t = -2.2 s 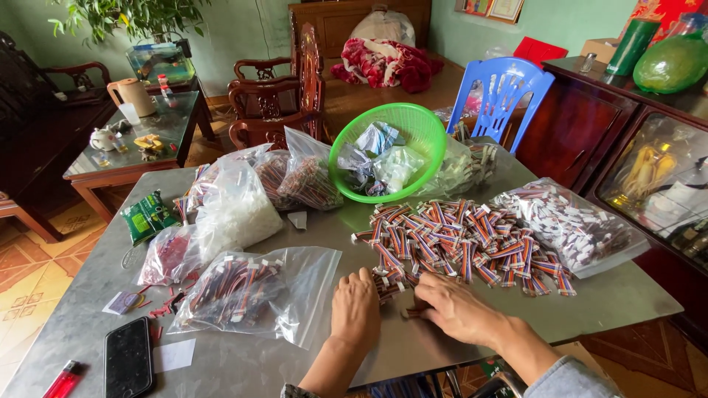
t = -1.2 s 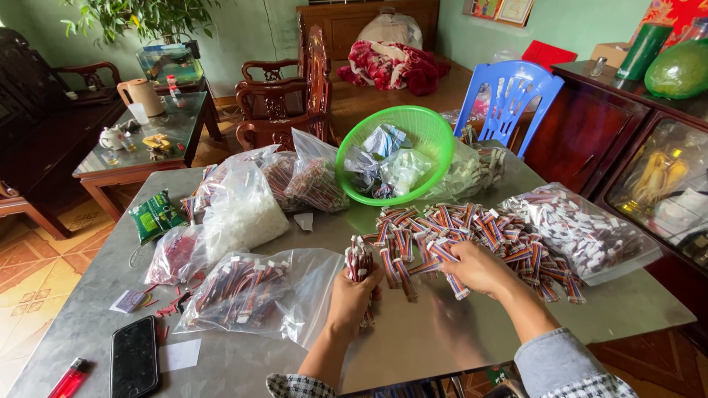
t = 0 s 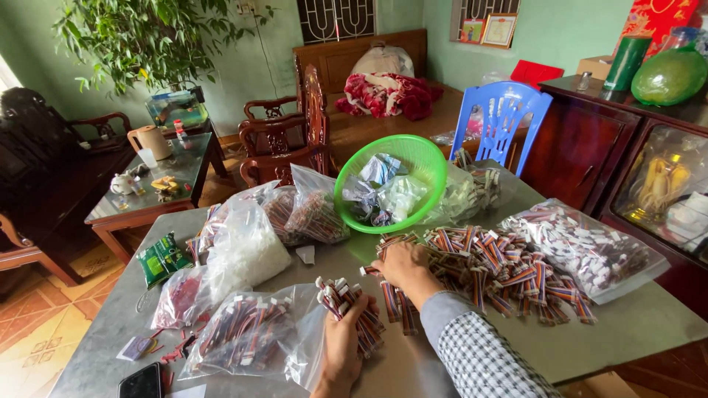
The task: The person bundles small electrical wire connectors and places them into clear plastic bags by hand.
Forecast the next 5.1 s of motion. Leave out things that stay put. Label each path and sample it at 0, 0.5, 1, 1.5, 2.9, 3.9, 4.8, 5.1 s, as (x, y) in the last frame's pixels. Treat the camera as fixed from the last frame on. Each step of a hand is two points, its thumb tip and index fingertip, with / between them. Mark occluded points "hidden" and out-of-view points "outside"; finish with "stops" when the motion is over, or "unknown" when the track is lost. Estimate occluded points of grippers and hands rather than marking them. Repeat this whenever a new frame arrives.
bundle of wire connectors: (347, 306) (350, 303) (353, 300) (343, 304) (340, 305) (341, 295) (370, 281) (395, 290)
left hand: (366, 297)/(372, 299) (367, 292)/(367, 298) (367, 285)/(365, 288) (361, 288)/(355, 296) (359, 294)/(362, 293) (338, 277)/(341, 283) (366, 298)/(360, 296) (396, 310)/(380, 302)
right hand: (372, 260)/(396, 266) (404, 257)/(415, 262) (376, 293)/(357, 278) (405, 255)/(390, 241) (384, 253)/(370, 243) (408, 311)/(408, 308) (432, 322)/(451, 317) (448, 328)/(446, 311)

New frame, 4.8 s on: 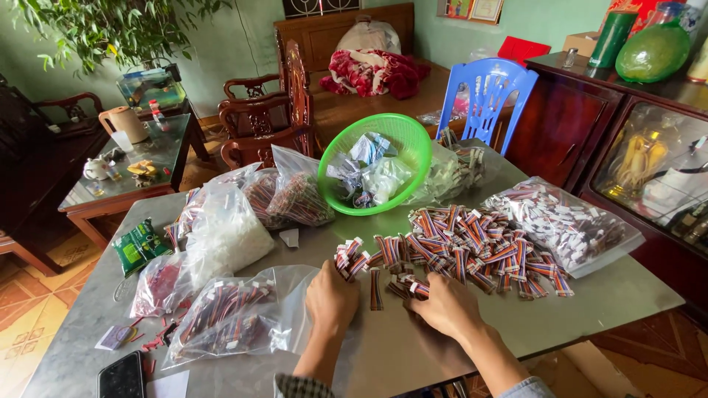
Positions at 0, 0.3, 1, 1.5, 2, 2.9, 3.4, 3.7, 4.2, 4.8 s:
bundle of wire connectors: (350, 263) (375, 272) (370, 283) (358, 278) (361, 284) (374, 283) (393, 288) (400, 291) (396, 325) (361, 339)
clear zip bag of wire connectors: (238, 316) (238, 316) (238, 316) (238, 316) (238, 316) (238, 316) (238, 316) (238, 316) (245, 319) (269, 337)
left hand: (346, 280)/(340, 279) (376, 291)/(360, 284) (396, 280)/(395, 272) (375, 276)/(372, 280) (387, 290)/(376, 265) (398, 295)/(385, 264) (403, 328)/(366, 263) (428, 344)/(385, 270) (294, 315)/(289, 333) (317, 326)/(314, 334)
right hand: (412, 301)/(430, 296) (428, 307)/(426, 290) (396, 290)/(388, 290) (375, 303)/(381, 288) (396, 256)/(397, 256) (387, 298)/(394, 243) (380, 290)/(365, 280) (385, 296)/(373, 285) (384, 306)/(380, 306) (337, 348)/(342, 346)

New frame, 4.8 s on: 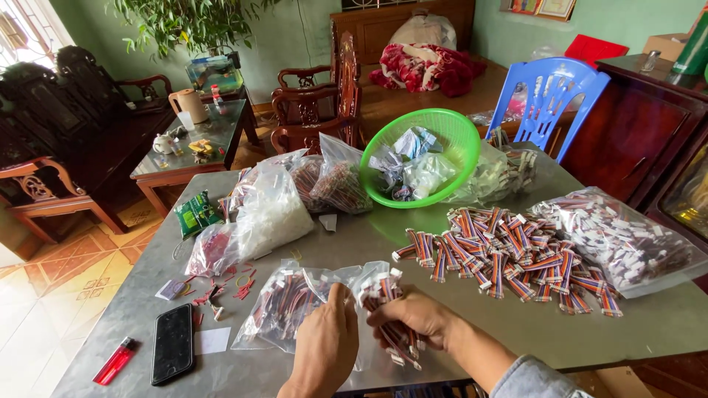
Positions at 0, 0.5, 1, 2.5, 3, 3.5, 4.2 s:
bundle of wire connectors: (392, 318) (395, 330) (393, 318) (364, 311) hidden hidden hidden
clear zip bag of wire connectors: (304, 306) (323, 307) (325, 302) (331, 310) (334, 312) (343, 277) (376, 283)
left hand: (351, 300)/(347, 307) (365, 355)/(368, 308) (371, 356)/(349, 324) (358, 332)/(351, 310) (353, 339)/(352, 315) (324, 298)/(331, 258) (357, 298)/(345, 254)
right hand: (368, 324)/(372, 323) (372, 324)/(374, 335) (368, 314)/(368, 321) (361, 288)/(355, 297) (410, 297)/(437, 302) (381, 234)/(378, 264) (409, 214)/(418, 240)

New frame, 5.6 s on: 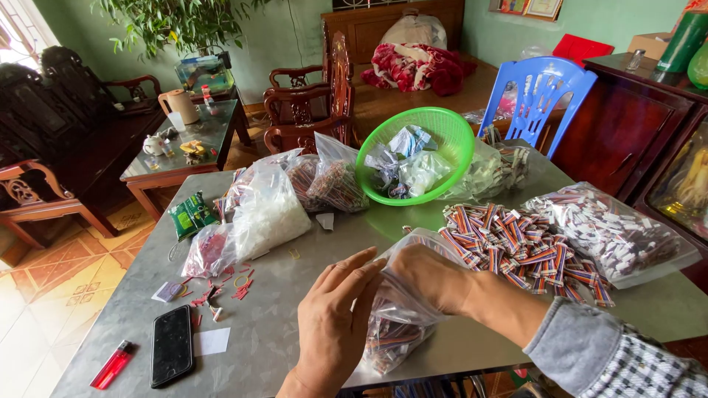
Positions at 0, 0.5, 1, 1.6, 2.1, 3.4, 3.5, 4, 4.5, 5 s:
clear zip bag of wire connectors: (396, 307) (391, 311) (394, 318) (372, 312) (274, 221) stops
bundle of wire connectors: hidden hidden hidden hidden (425, 247) (409, 262) (408, 262) (411, 264) (409, 257) (419, 256)
left hand: (374, 278)/(383, 262) (352, 268)/(363, 262) (359, 272)/(371, 268) (347, 283)/(357, 278) (266, 214)/(238, 204) (397, 267)/(371, 258) (390, 268)/(368, 259) (389, 257)/(377, 251) (418, 264)/(392, 254) (411, 269)/(399, 260)
right hand: (372, 288)/(406, 296) (379, 310)/(393, 289) (378, 304)/(377, 301) (415, 260)/(393, 254) (471, 318)/(467, 316) (428, 269)/(451, 267) (430, 266)/(447, 262) (430, 273)/(441, 265) (422, 273)/(412, 260) (438, 267)/(435, 260)

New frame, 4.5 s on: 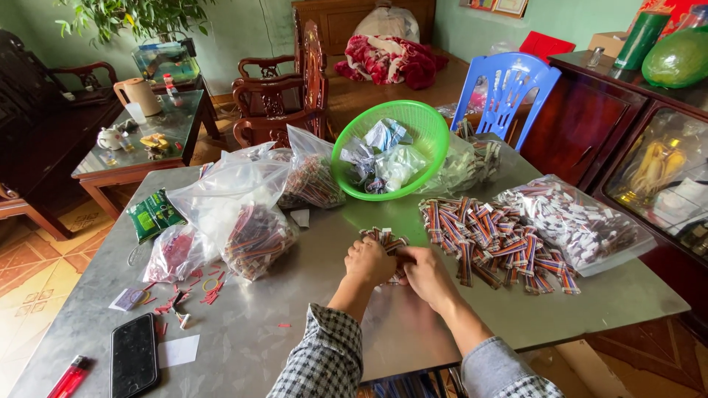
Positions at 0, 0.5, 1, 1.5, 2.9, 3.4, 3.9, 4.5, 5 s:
bundle of wire connectors: (387, 252) (397, 251) (385, 250) (394, 263) (372, 267) (364, 263) (338, 261) (331, 254) (336, 254)
left hand: (396, 258)/(369, 249) (389, 264)/(377, 255) (377, 268)/(370, 257) (380, 283)/(381, 258) (382, 276)/(375, 272) (382, 263)/(375, 266) (356, 249)/(355, 269) (346, 246)/(348, 255) (352, 246)/(351, 258)
right hand: (401, 267)/(390, 254) (417, 261)/(413, 254) (420, 231)/(414, 254) (419, 233)/(411, 244) (389, 214)/(373, 213) (374, 214)/(357, 209) (376, 226)/(370, 211) (350, 263)/(346, 242) (427, 218)/(469, 194)

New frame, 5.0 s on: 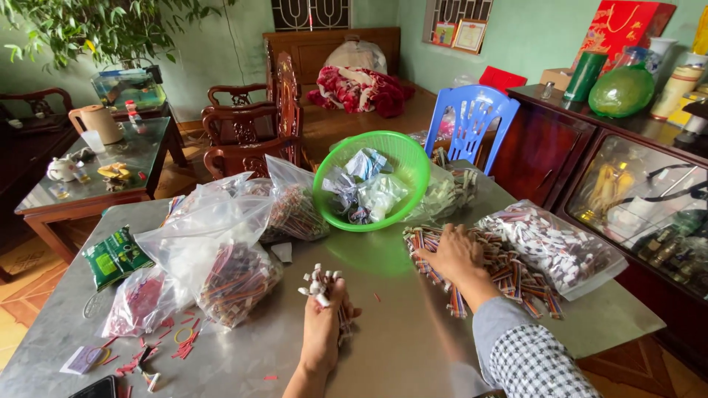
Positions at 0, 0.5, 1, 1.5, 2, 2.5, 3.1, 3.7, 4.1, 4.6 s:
bundle of wire connectors: (327, 294) (327, 293) (325, 296) (335, 288) (339, 283) (326, 286) (330, 291) (337, 290) (326, 288) (344, 290)
left hand: (343, 284)/(342, 297) (347, 289)/(342, 279) (347, 288)/(344, 281) (362, 285)/(351, 288) (363, 281)/(355, 280) (340, 271)/(335, 275) (354, 285)/(350, 284) (349, 280)/(350, 276) (339, 280)/(337, 278) (372, 304)/(363, 288)
right hand: (414, 247)/(452, 222) (392, 280)/(406, 259) (401, 267)/(410, 266) (369, 291)/(371, 283) (385, 316)/(359, 291) (392, 308)/(371, 291) (368, 310)/(361, 294) (363, 296)/(359, 292) (364, 292)/(364, 295) (367, 284)/(371, 301)

